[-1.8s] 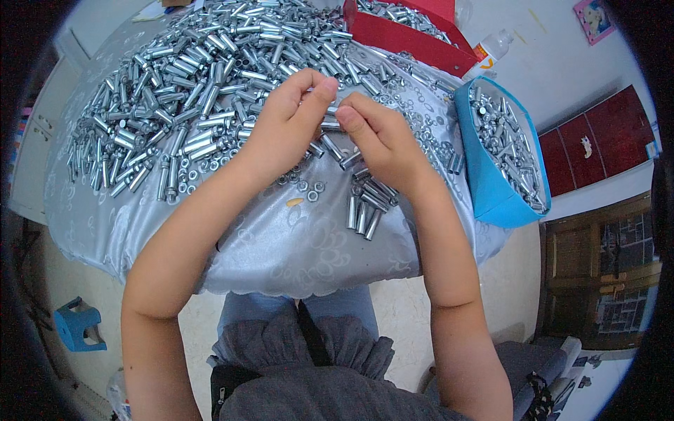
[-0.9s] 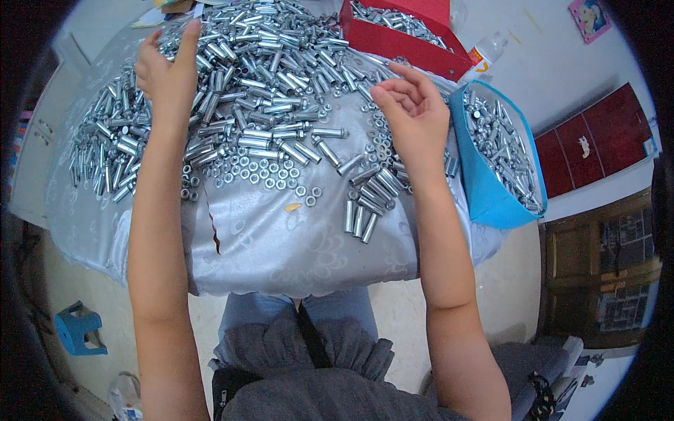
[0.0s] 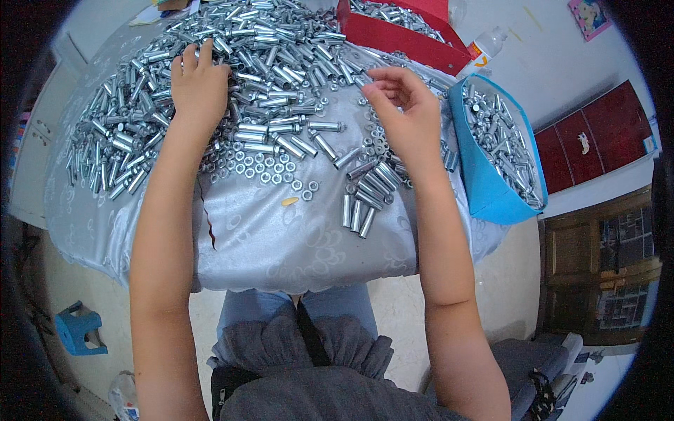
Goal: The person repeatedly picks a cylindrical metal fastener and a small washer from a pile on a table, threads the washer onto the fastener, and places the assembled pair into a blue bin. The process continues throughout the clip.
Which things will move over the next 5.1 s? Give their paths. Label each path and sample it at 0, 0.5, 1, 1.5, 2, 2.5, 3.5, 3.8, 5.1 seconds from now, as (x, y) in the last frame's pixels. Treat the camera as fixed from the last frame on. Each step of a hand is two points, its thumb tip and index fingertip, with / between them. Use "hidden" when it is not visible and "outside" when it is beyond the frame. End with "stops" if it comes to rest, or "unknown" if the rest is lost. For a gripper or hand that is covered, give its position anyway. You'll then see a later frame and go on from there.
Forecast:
silver threaded bolt: hidden hidden hidden hidden hidden (222, 66) (310, 72) (311, 72) (336, 86)
silver metal sleeve: hidden hidden hidden (397, 134) (384, 133) (376, 91) (345, 89) (339, 96) (344, 87)
left hand: (212, 79)/(224, 67) (214, 78)/(222, 63) (236, 80)/(233, 70) (229, 81)/(229, 71) (227, 82)/(230, 73) (243, 86)/(229, 82) (301, 56)/(309, 41) (297, 55)/(306, 44) (326, 82)/(330, 82)
right hand: (369, 90)/(372, 76) (370, 91)/(369, 82) (404, 122)/(408, 115) (400, 145)/(397, 131) (392, 133)/(391, 125) (382, 91)/(366, 87) (360, 93)/(353, 88) (350, 99)/(344, 93) (365, 85)/(358, 84)

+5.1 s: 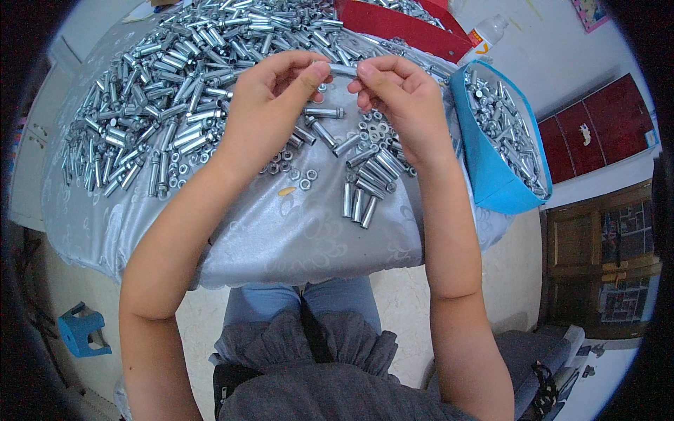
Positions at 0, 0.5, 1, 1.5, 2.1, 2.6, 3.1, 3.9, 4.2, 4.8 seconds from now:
silver threaded bolt: (333, 69) (297, 84) (314, 83) (327, 81) (324, 85) (312, 91) (305, 82) (304, 86) (307, 90) (308, 95)
silver metal sleeve: (341, 71) (326, 76) (312, 83) (327, 81) (322, 86) (312, 85) (303, 83) hidden hidden hidden
flat metal washer: hidden (368, 97) (354, 81) (353, 79) (346, 85) (334, 91) hidden hidden hidden hidden
left hand: (323, 65)/(327, 66) (304, 52)/(295, 94) (316, 64)/(304, 99) (327, 59)/(304, 97) (327, 65)/(307, 103) (335, 67)/(330, 107) (318, 64)/(320, 88) (322, 73)/(323, 93) (324, 77)/(324, 99) (325, 82)/(324, 103)
right hand: (364, 68)/(356, 68) (369, 102)/(375, 98) (360, 81)/(360, 83) (360, 78)/(352, 83) (353, 87)/(353, 84) (344, 90)/(347, 83) (375, 94)/(374, 83) (396, 132)/(399, 120) (395, 129)/(397, 122) (376, 112)/(380, 112)

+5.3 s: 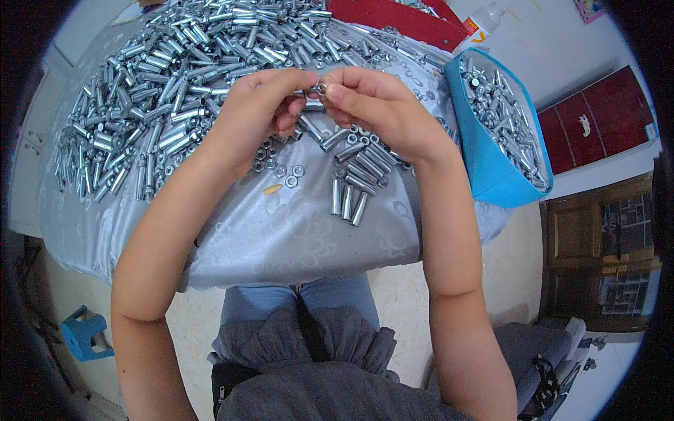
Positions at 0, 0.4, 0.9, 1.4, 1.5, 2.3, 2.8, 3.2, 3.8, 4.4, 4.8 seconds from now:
silver threaded bolt: (299, 92) (297, 91) (289, 83) (293, 87) (294, 88) (290, 79) (293, 85) (294, 85) (296, 92) (299, 96) (293, 90)
small spring washer: (322, 88) (317, 87) (307, 79) hidden hidden hidden hidden hidden (310, 90) (309, 98) (303, 90)
silver hex nut: hidden hidden hidden hidden hidden (359, 108) (327, 76) (319, 81) (317, 92) (315, 98) (307, 91)
left hand: (310, 76)/(304, 101) (311, 72)/(302, 99) (304, 66)/(297, 86) (310, 61)/(309, 86) (313, 60)/(312, 87) (300, 63)/(301, 81) (310, 69)/(309, 90) (305, 65)/(308, 93) (305, 55)/(310, 96) (308, 68)/(277, 116) (299, 63)/(269, 110)
right hand: (329, 90)/(322, 105) (324, 82)/(312, 95) (314, 85)/(316, 76) (315, 87)/(316, 73) (314, 88)/(318, 72) (367, 113)/(365, 104) (334, 79)/(329, 70) (326, 81)/(317, 71) (324, 90)/(315, 82) (322, 96)/(308, 84) (316, 97)/(308, 74)

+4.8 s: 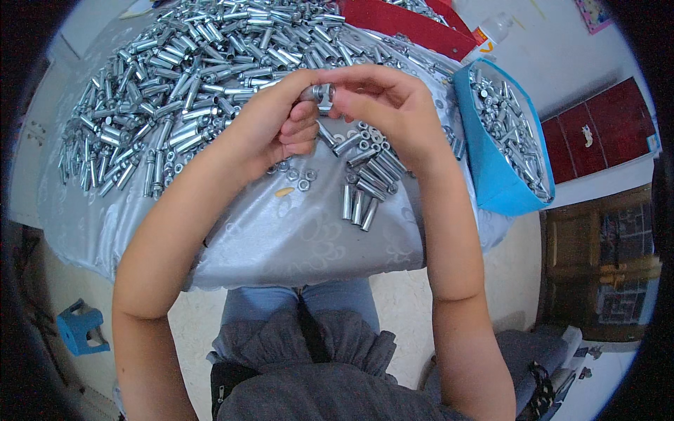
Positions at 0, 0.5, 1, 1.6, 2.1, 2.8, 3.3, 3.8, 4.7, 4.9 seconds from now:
silver threaded bolt: (312, 94) (308, 87) (312, 93) (311, 94) (315, 96) (331, 99) hidden hidden hidden hidden
left hand: (317, 68)/(287, 113) (315, 62)/(285, 110) (321, 65)/(295, 112) (320, 63)/(297, 112) (324, 68)/(301, 114) (339, 79)/(318, 109) (364, 185)/(359, 160) (245, 60)/(248, 48) (229, 84)/(228, 80) (225, 78)/(226, 72)
right hand: (336, 103)/(327, 79) (329, 115)/(338, 92) (334, 116)/(343, 86) (333, 109)/(341, 86) (333, 108)/(341, 87) (348, 86)/(347, 117) (443, 46)/(402, 50) (434, 45)/(408, 51) (409, 104)/(418, 98) (405, 97)/(415, 89)

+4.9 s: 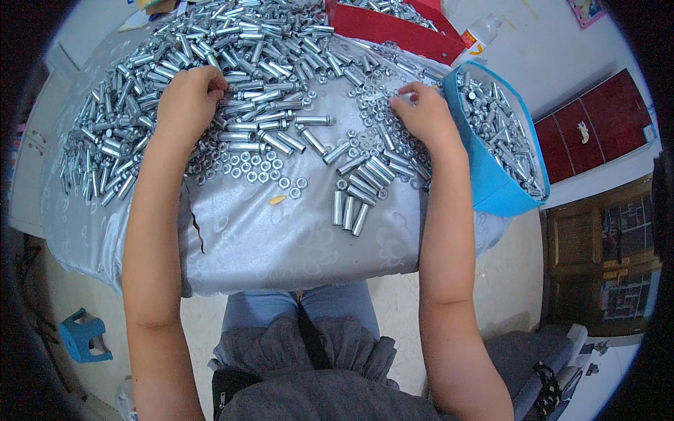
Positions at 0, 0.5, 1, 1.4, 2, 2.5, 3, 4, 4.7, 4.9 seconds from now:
silver threaded bolt: hidden hidden hidden hidden (217, 76) (268, 62) (293, 77) (299, 104) (276, 91) (278, 73)
silver metal sleeve: hidden hidden (374, 118) (371, 116) (358, 101) (327, 94) (317, 113) hidden (273, 93) (261, 94)
left hand: (217, 92)/(218, 86) (204, 90)/(208, 73) (205, 86)/(200, 66) (206, 91)/(204, 65) (215, 81)/(210, 72) (276, 71)/(274, 63) (291, 57)/(305, 59) (337, 109)/(322, 111) (308, 84)/(298, 94) (298, 81)/(294, 92)
right hand: (393, 103)/(402, 94) (368, 142)/(397, 140) (364, 127)/(386, 129) (361, 123)/(381, 128) (350, 110)/(364, 113) (343, 92)/(336, 88) (316, 129)/(317, 115) (309, 136)/(310, 109) (355, 136)/(351, 127) (374, 132)/(368, 117)

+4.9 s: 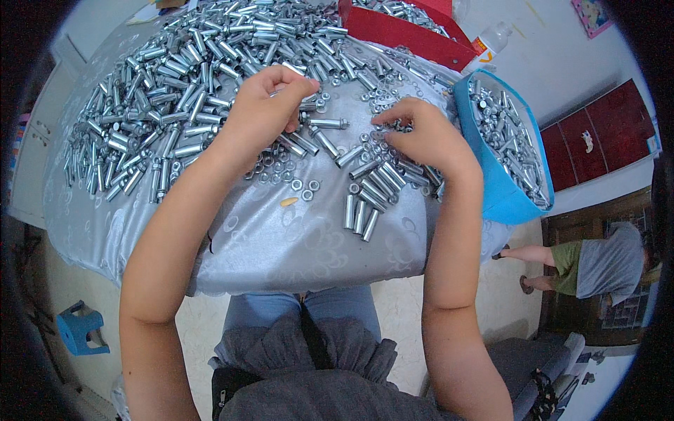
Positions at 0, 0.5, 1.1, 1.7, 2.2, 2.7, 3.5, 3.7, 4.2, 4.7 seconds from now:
silver threaded bolt: (295, 73) (296, 88) (301, 102) (322, 107) (327, 111) (325, 110) (328, 117) (330, 118) (319, 115) (322, 114)
silver metal sleeve: (276, 94) (281, 97) (287, 102) hidden hidden hidden hidden hidden hidden hidden
flat metal washer: hidden (382, 130) (350, 118) (344, 109) (348, 109) (344, 108) (340, 115) hidden hidden hidden
small spring washer: hidden hidden hidden hidden hidden hidden hidden hidden (378, 134) (344, 110)
left hand: (314, 82)/(310, 93) (318, 89)/(310, 96) (331, 95)/(319, 105) (336, 93)/(323, 112) (340, 94)/(330, 113) (337, 91)/(330, 107) (343, 97)/(336, 120) (343, 104)/(329, 125) (333, 103)/(315, 116) (330, 101)/(317, 116)
right hand: (387, 136)/(381, 121) (389, 142)/(383, 125) (359, 121)/(362, 120) (354, 110)/(350, 108) (356, 112)/(349, 110) (354, 111)/(349, 108) (342, 122)/(341, 106) (350, 121)/(347, 106) (386, 138)/(395, 133) (350, 115)/(352, 109)

